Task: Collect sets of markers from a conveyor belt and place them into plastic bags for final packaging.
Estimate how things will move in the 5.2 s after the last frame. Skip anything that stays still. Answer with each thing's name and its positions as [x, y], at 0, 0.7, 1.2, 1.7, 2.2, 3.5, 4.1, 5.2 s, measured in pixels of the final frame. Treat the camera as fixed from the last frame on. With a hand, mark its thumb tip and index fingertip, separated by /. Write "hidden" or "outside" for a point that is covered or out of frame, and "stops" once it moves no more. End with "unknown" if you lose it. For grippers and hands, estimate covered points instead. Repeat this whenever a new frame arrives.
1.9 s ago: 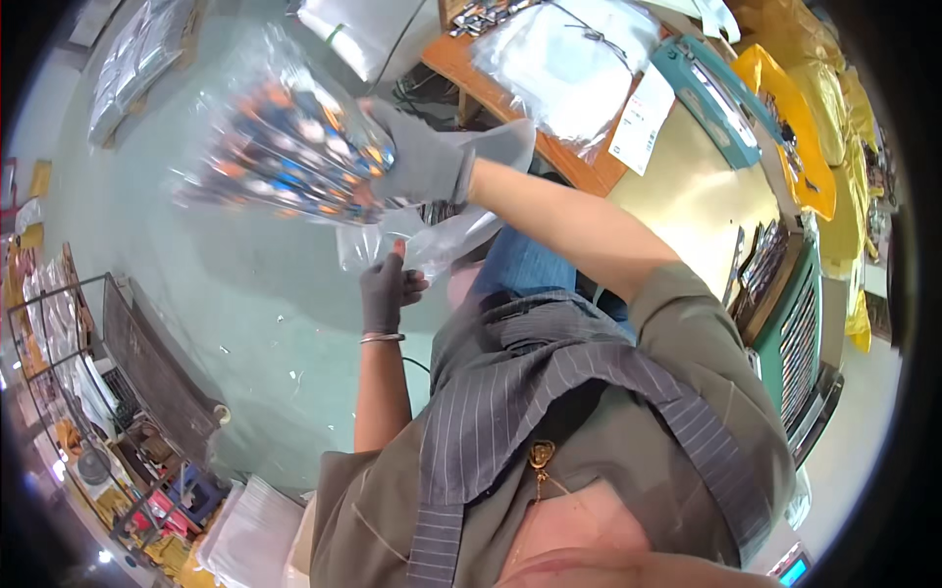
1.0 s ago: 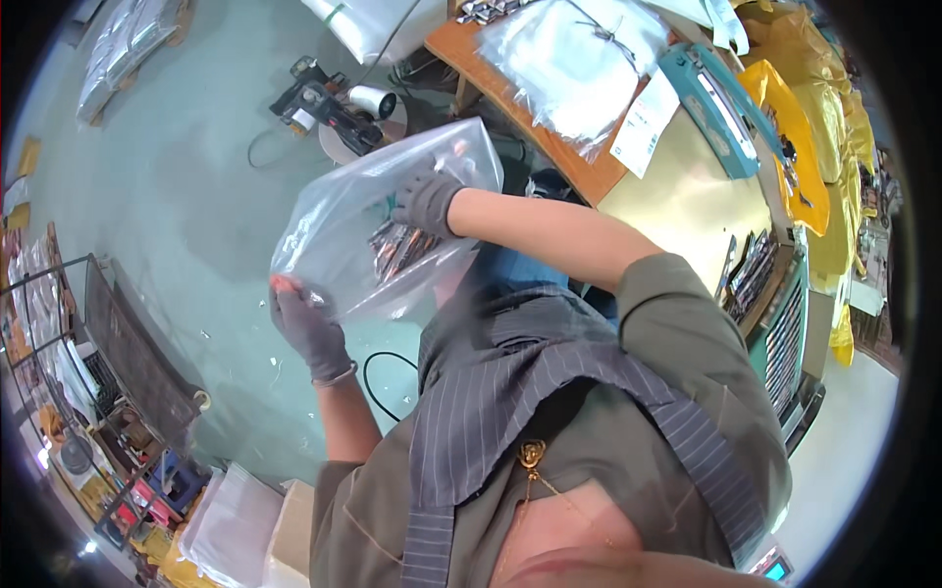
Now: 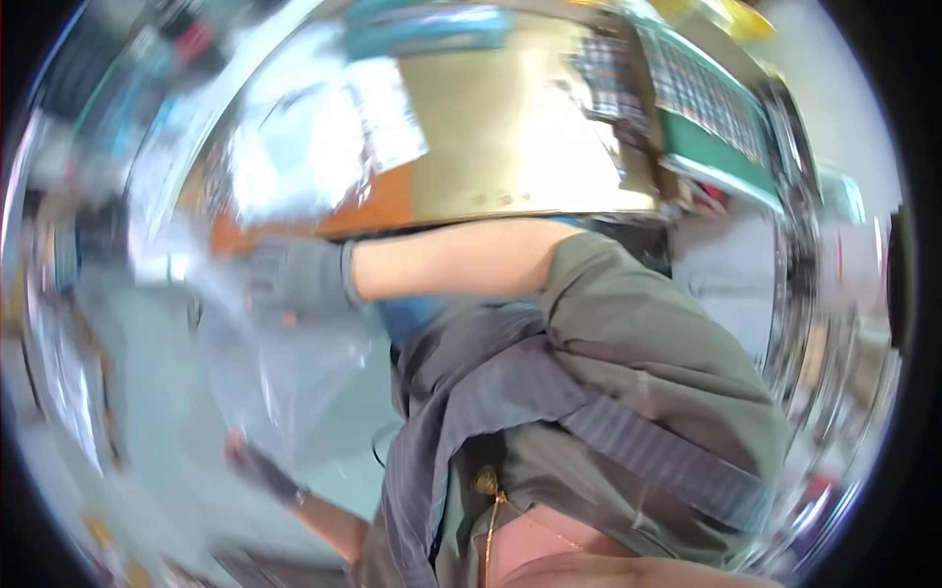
large clear plastic bag: [277, 360] hidden hidden hidden hidden hidden hidden [405, 342]
bundle of patterned marker packets: [603, 81] [603, 81] [603, 81] [603, 81] [603, 81] [603, 81] [603, 81] [622, 102]
single patterned marker packet: hidden hidden [776, 199] [783, 202] [756, 187] hidden hidden hidden
strip of patterned marker packets: hidden hidden hidden hidden hidden [713, 82] [713, 41] hidden
left hand: [236, 439]/[230, 436] [579, 157]/[577, 135] [566, 102]/[560, 82] [725, 160]/[704, 160] [764, 176]/[754, 183] [663, 84]/[664, 47] [702, 51]/[676, 26] [271, 148]/[258, 159]
right hand: [285, 311]/[258, 297] [713, 138]/[722, 131] [757, 189]/[760, 196] [773, 209]/[765, 210] [774, 209]/[798, 192] [755, 117]/[753, 105] [775, 107]/[773, 109] [673, 97]/[685, 96]

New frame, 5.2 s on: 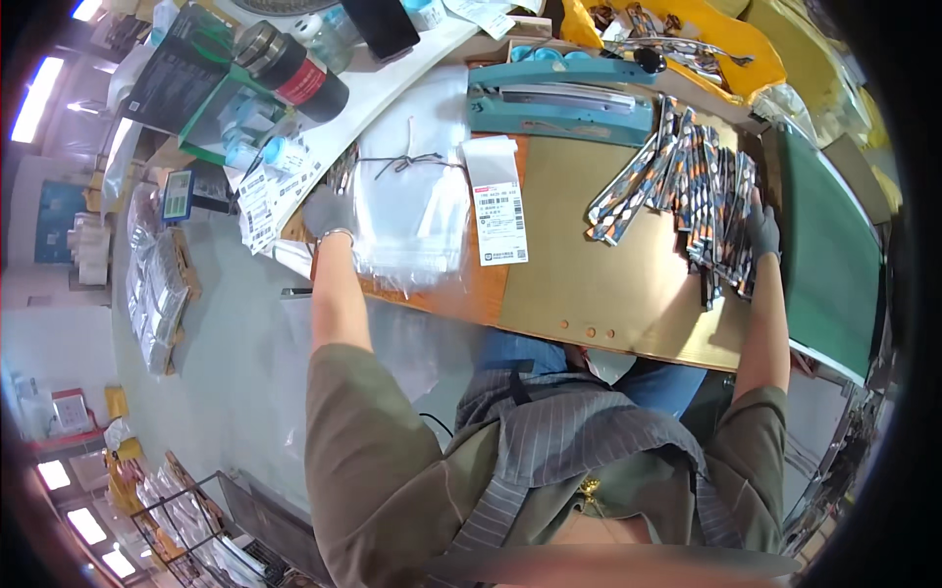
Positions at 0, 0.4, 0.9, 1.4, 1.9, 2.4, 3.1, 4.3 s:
bundle of patterned marker packets: [699, 191] [694, 191] [699, 205] [727, 237] [618, 388] [594, 400] [643, 403] [766, 361]
small clear plastic bag: hidden hidden hidden hidden [451, 274] [577, 342] [670, 420] [773, 352]
single patterned marker packet: [341, 173] [442, 160] hidden hidden hidden hidden hidden hidden
left hand: [338, 192]/[329, 197] [437, 203]/[439, 207] [690, 179]/[676, 174] [688, 271]/[697, 213] [487, 238]/[484, 235] [551, 260]/[549, 261] [579, 390]/[569, 383] [713, 245]/[717, 164]
right hand: [751, 196]/[770, 195] [760, 196]/[754, 227] [704, 177]/[694, 164] [698, 279]/[737, 178] [614, 293]/[601, 299] [584, 280]/[566, 251] [650, 411]/[647, 370] [743, 218]/[742, 205]

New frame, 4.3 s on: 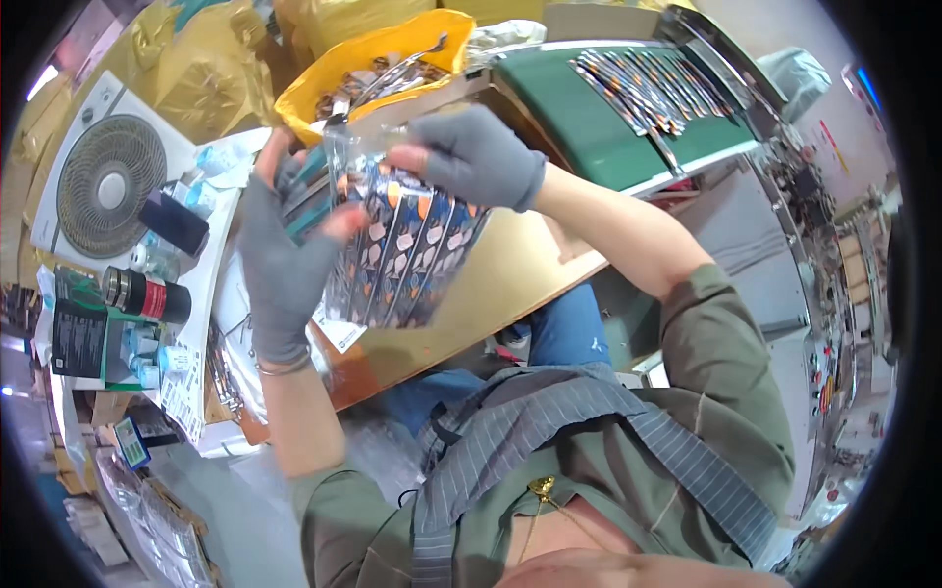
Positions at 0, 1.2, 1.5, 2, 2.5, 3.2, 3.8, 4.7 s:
bundle of patterned marker packets: [395, 243] [365, 226] [408, 255] stops
small clear plastic bag: [391, 232] [362, 219] [407, 254] stops
small clear plastic bag: hidden hidden hidden hidden [524, 248] [380, 206] [370, 206] [419, 197]
teal heat sealer: [306, 198] [307, 180] [350, 150] stops
left hand: [374, 215]/[351, 166] [315, 237]/[338, 239] [272, 285]/[271, 289] [332, 238]/[328, 240] [474, 233]/[504, 204] [438, 184]/[401, 181] [434, 187]/[404, 184] [493, 197]/[463, 178]
right hand: [397, 174]/[407, 164] [342, 165]/[349, 139] [490, 303]/[493, 254] [485, 280]/[484, 253] [530, 206]/[532, 219] [547, 328]/[538, 257] [540, 330]/[535, 256] [676, 92]/[683, 84]

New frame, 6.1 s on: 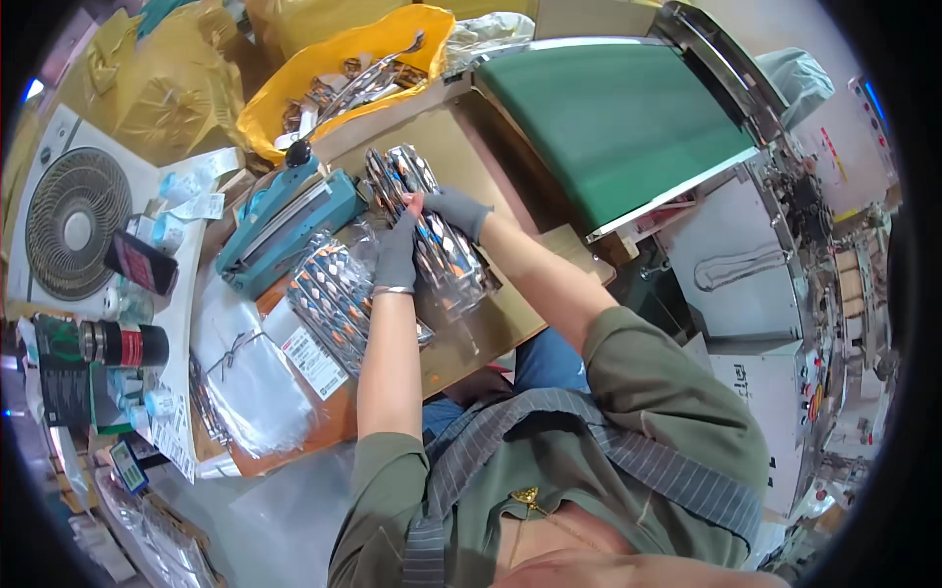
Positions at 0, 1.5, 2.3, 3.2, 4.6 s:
bundle of patterned marker packets: [336, 298] [336, 298] [336, 298] [336, 298] [379, 396]
small clear plastic bag: [336, 298] [336, 298] [336, 298] [336, 298] [378, 400]
bundle of patterned marker packets: [427, 228] [486, 360] [474, 211] [352, 284] [370, 318]
small clear plastic bag: hidden [495, 359] [475, 206] [345, 275] [358, 321]
left hand: [422, 202]/[407, 205] [491, 430]/[469, 433] [400, 189]/[407, 172] [333, 269]/[332, 256] [357, 377]/[325, 333]
right hand: [408, 203]/[411, 210] [493, 389]/[480, 388] [535, 153]/[530, 143] [256, 158]/[277, 133] [397, 377]/[362, 333]

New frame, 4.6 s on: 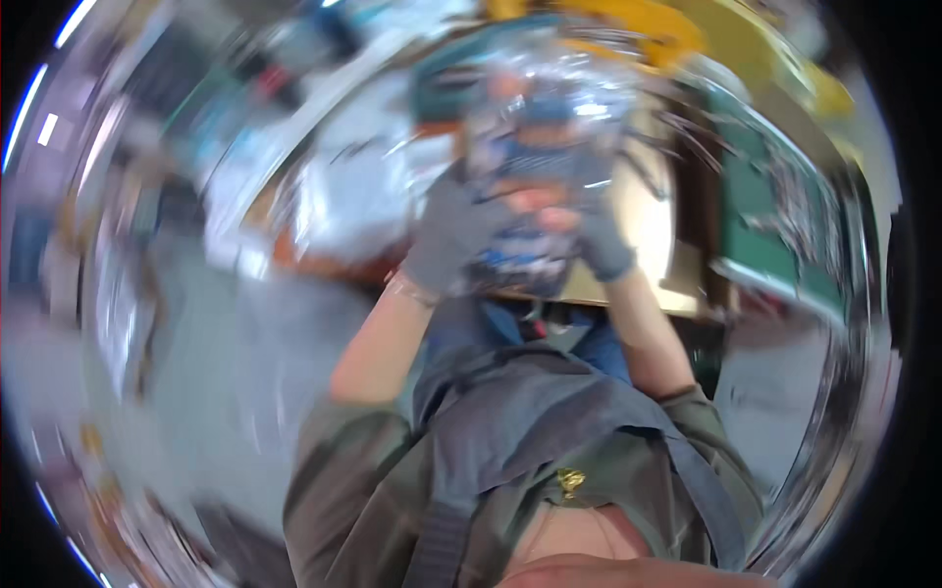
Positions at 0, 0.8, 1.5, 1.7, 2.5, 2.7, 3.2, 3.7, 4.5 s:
large clear plastic bag: [287, 353] [297, 407] [359, 386] stops
bundle of patterned marker packets: [527, 220] [338, 393] hidden hidden hidden hidden hidden hidden hidden
small clear plastic bag: [527, 220] [338, 393] hidden hidden hidden hidden hidden hidden hidden
bundle of patterned marker packets: [530, 176] [329, 394] hidden hidden hidden hidden hidden hidden hidden
small clear plastic bag: [533, 165] [329, 394] hidden hidden hidden hidden hidden hidden hidden
single patterned marker packet: hidden hidden hidden hidden [627, 103] [610, 121] [610, 121] [573, 104] [652, 81]
left hand: [503, 205]/[486, 164] [257, 454]/[267, 442] [222, 375]/[215, 371] [425, 263]/[414, 243] [582, 175]/[586, 137] [608, 170]/[611, 133] [650, 199]/[637, 186] [590, 139]/[580, 124] [642, 95]/[630, 44]
right hand: [543, 220]/[521, 180] [314, 384]/[316, 370] [488, 209]/[490, 179] [659, 209]/[667, 195] [651, 73]/[655, 70] [682, 86]/[688, 91] [684, 156]/[679, 178] [786, 162]/[787, 158] [824, 230]/[827, 241]

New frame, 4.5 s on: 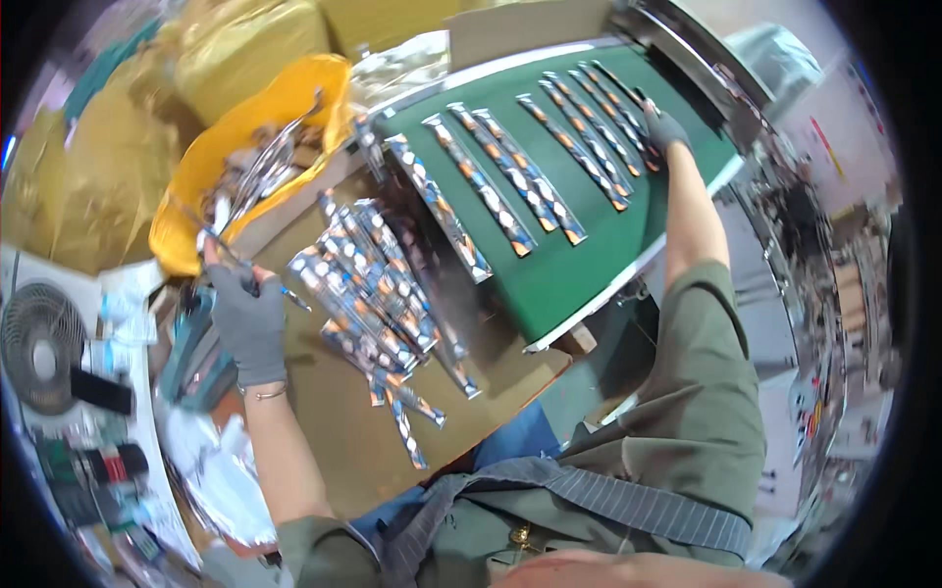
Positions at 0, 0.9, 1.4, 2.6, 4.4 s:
bundle of patterned marker packets: [368, 287] [361, 310] [356, 333] [293, 387] [391, 535]
left hand: [250, 285]/[198, 257] [344, 355]/[313, 350] [321, 316]/[347, 318] [342, 410]/[320, 387] [256, 536]/[244, 530]
right hand: [618, 97]/[634, 99] [326, 159]/[339, 148] [332, 324]/[365, 310] [314, 433]/[301, 381] [303, 520]/[284, 499]

